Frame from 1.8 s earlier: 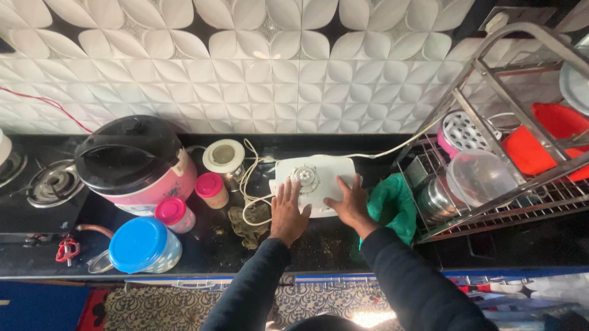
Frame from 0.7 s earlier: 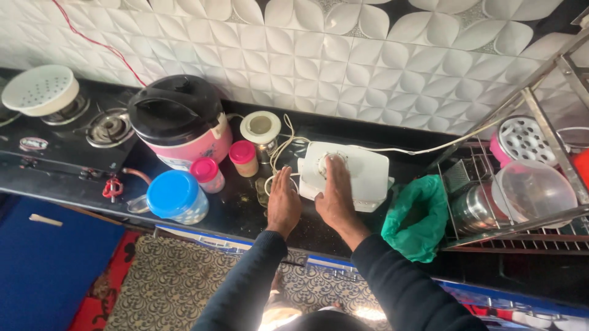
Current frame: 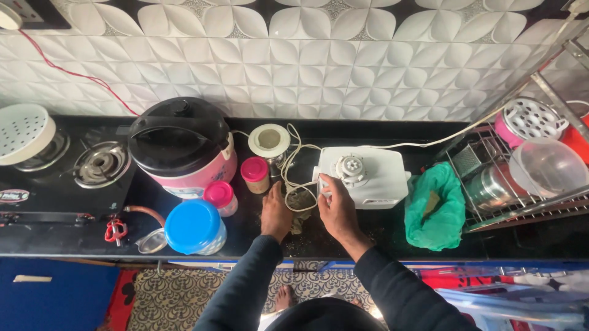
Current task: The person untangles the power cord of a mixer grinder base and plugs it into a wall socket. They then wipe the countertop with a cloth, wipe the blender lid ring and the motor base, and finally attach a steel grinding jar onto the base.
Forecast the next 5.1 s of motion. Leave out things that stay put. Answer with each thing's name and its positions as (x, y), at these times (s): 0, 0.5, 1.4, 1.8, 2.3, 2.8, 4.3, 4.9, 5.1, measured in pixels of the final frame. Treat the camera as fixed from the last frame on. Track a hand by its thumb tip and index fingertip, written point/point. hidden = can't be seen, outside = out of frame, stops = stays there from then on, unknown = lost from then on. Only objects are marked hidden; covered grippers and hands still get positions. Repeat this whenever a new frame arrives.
white power cord with plug: (291, 170) (288, 170) (306, 174) (304, 163) (301, 151) (338, 155) (395, 105) (389, 126) (379, 118)
left hand: (287, 209)/(278, 183) (284, 189)/(277, 177) (306, 178)/(297, 174) (308, 158)/(301, 157) (310, 137)/(322, 141) (335, 159)/(336, 139) (368, 187)/(371, 175) (339, 132)/(349, 119) (328, 105)/(327, 94)
right hand: (321, 195)/(321, 175) (309, 193)/(311, 178) (330, 176)/(329, 165) (336, 159)/(334, 152) (327, 160)/(317, 162) (347, 149)/(348, 151) (398, 77)/(380, 86) (405, 96)/(407, 100) (381, 118)/(371, 121)

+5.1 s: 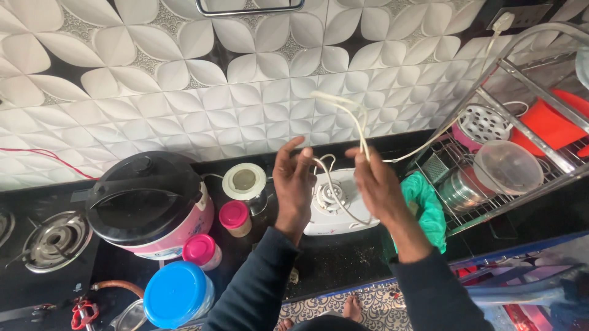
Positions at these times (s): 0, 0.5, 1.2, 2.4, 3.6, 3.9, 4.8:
white mixer grinder base: (338, 201) (338, 201) (338, 201) (338, 201) (338, 201) (338, 201) (354, 180)
white power cord with plug: (354, 147) (327, 174) (328, 162) (323, 166) (321, 158) (324, 155) (306, 176)
left hand: (308, 150)/(303, 138) (316, 154)/(300, 138) (350, 194)/(311, 149) (326, 181)/(334, 192) (329, 174)/(315, 161) (333, 173)/(330, 166) (318, 185)/(302, 181)
right hand: (360, 155)/(349, 156) (329, 203)/(324, 205) (327, 181)/(327, 179) (312, 180)/(317, 184) (331, 156)/(330, 154) (332, 154)/(328, 152) (374, 189)/(381, 180)

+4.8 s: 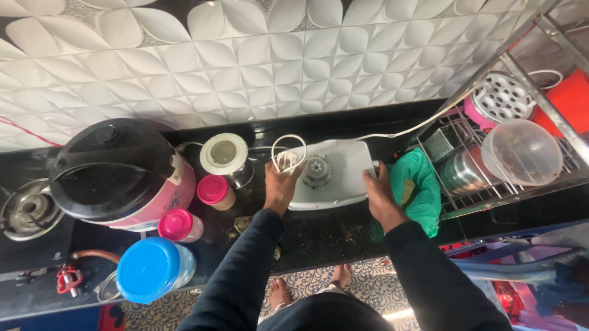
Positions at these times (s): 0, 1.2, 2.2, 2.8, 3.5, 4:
white power cord with plug: (288, 154) (287, 112) (259, 109) (264, 116) (305, 122) (297, 104)
left hand: (301, 165)/(284, 159) (279, 132)/(281, 116) (285, 121)/(288, 124) (288, 130)/(291, 118) (272, 151)/(274, 117) (228, 109)/(252, 97)
right hand: (364, 171)/(373, 160) (287, 151)/(286, 113) (269, 174)/(285, 151) (295, 153)/(295, 146) (406, 94)/(400, 119) (439, 105)/(424, 135)

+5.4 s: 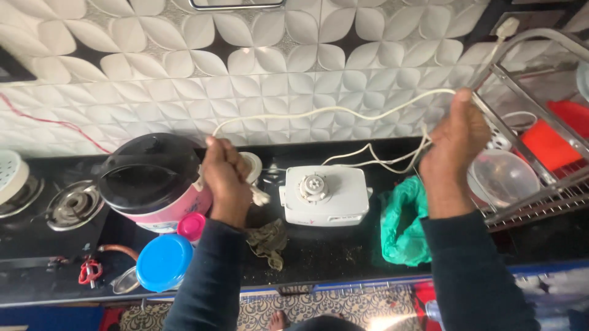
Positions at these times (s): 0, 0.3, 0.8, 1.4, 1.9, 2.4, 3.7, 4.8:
white mixer grinder base: (325, 194) (325, 194) (325, 194) (325, 194) (327, 197) (314, 212) (327, 218) (327, 218)
white power cord with plug: (336, 109) (334, 108) (342, 104) (380, 173) (360, 187) (348, 204) (357, 150) (447, 100)
left hand: (208, 140)/(228, 152) (217, 134)/(233, 138) (295, 99)/(309, 95) (304, 171)/(312, 165) (304, 212)/(285, 199) (292, 227)/(277, 217) (340, 199)/(346, 195) (450, 125)/(459, 74)
right hand: (465, 97)/(458, 128) (446, 100)/(434, 116) (365, 153)/(371, 111) (384, 168)/(384, 180) (350, 205)/(364, 185) (347, 224)/(355, 200) (391, 129)/(377, 141) (449, 85)/(437, 73)

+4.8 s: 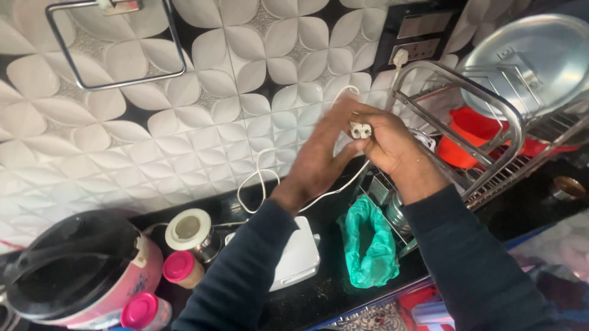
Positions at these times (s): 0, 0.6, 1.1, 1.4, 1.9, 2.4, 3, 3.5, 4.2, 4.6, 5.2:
white power cord with plug: (354, 131) (411, 38) (442, 23) (445, 38) (456, 58) (442, 57) (435, 59) (435, 59) (440, 59) (439, 62) (433, 69)
left hand: (360, 155)/(352, 110) (402, 48)/(403, 34) (440, 35)/(436, 34) (442, 53)/(445, 52) (451, 58)/(459, 62) (436, 55)/(440, 52) (425, 61)/(429, 21) (417, 64)/(424, 29) (420, 63)/(425, 27) stops
right hand: (354, 115)/(343, 104) (422, 74)/(408, 65) (444, 28)/(439, 28) (438, 38)/(438, 40) (445, 44)/(444, 53) (433, 64)/(438, 64) (431, 69)/(432, 68) (424, 63)/(432, 61) (436, 68)/(442, 67) (439, 61)/(439, 60) (433, 61)/(434, 64)

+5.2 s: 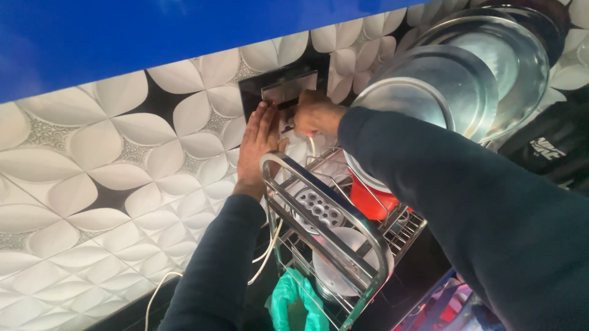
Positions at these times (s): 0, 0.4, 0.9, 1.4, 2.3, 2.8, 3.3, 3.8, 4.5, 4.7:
white power cord with plug: (308, 140) (310, 140) (308, 142) (311, 153) (311, 138) (311, 136) (307, 125) stops
left hand: (286, 141)/(276, 110) (285, 143)/(276, 112) (284, 145)/(275, 117) (282, 148)/(283, 119) (275, 149)/(282, 131) (266, 148)/(275, 127) (269, 149)/(279, 125) (263, 152)/(272, 128) (277, 152)/(298, 119) (280, 143)/(299, 110)
right hand: (310, 128)/(312, 130) (301, 131)/(308, 119) (301, 131)/(308, 129) (304, 139)/(309, 135) (314, 121)/(313, 120) (312, 125)/(313, 124) (314, 114)/(316, 110) (323, 120)/(307, 101) (323, 149)/(307, 109) (312, 145)/(307, 103)

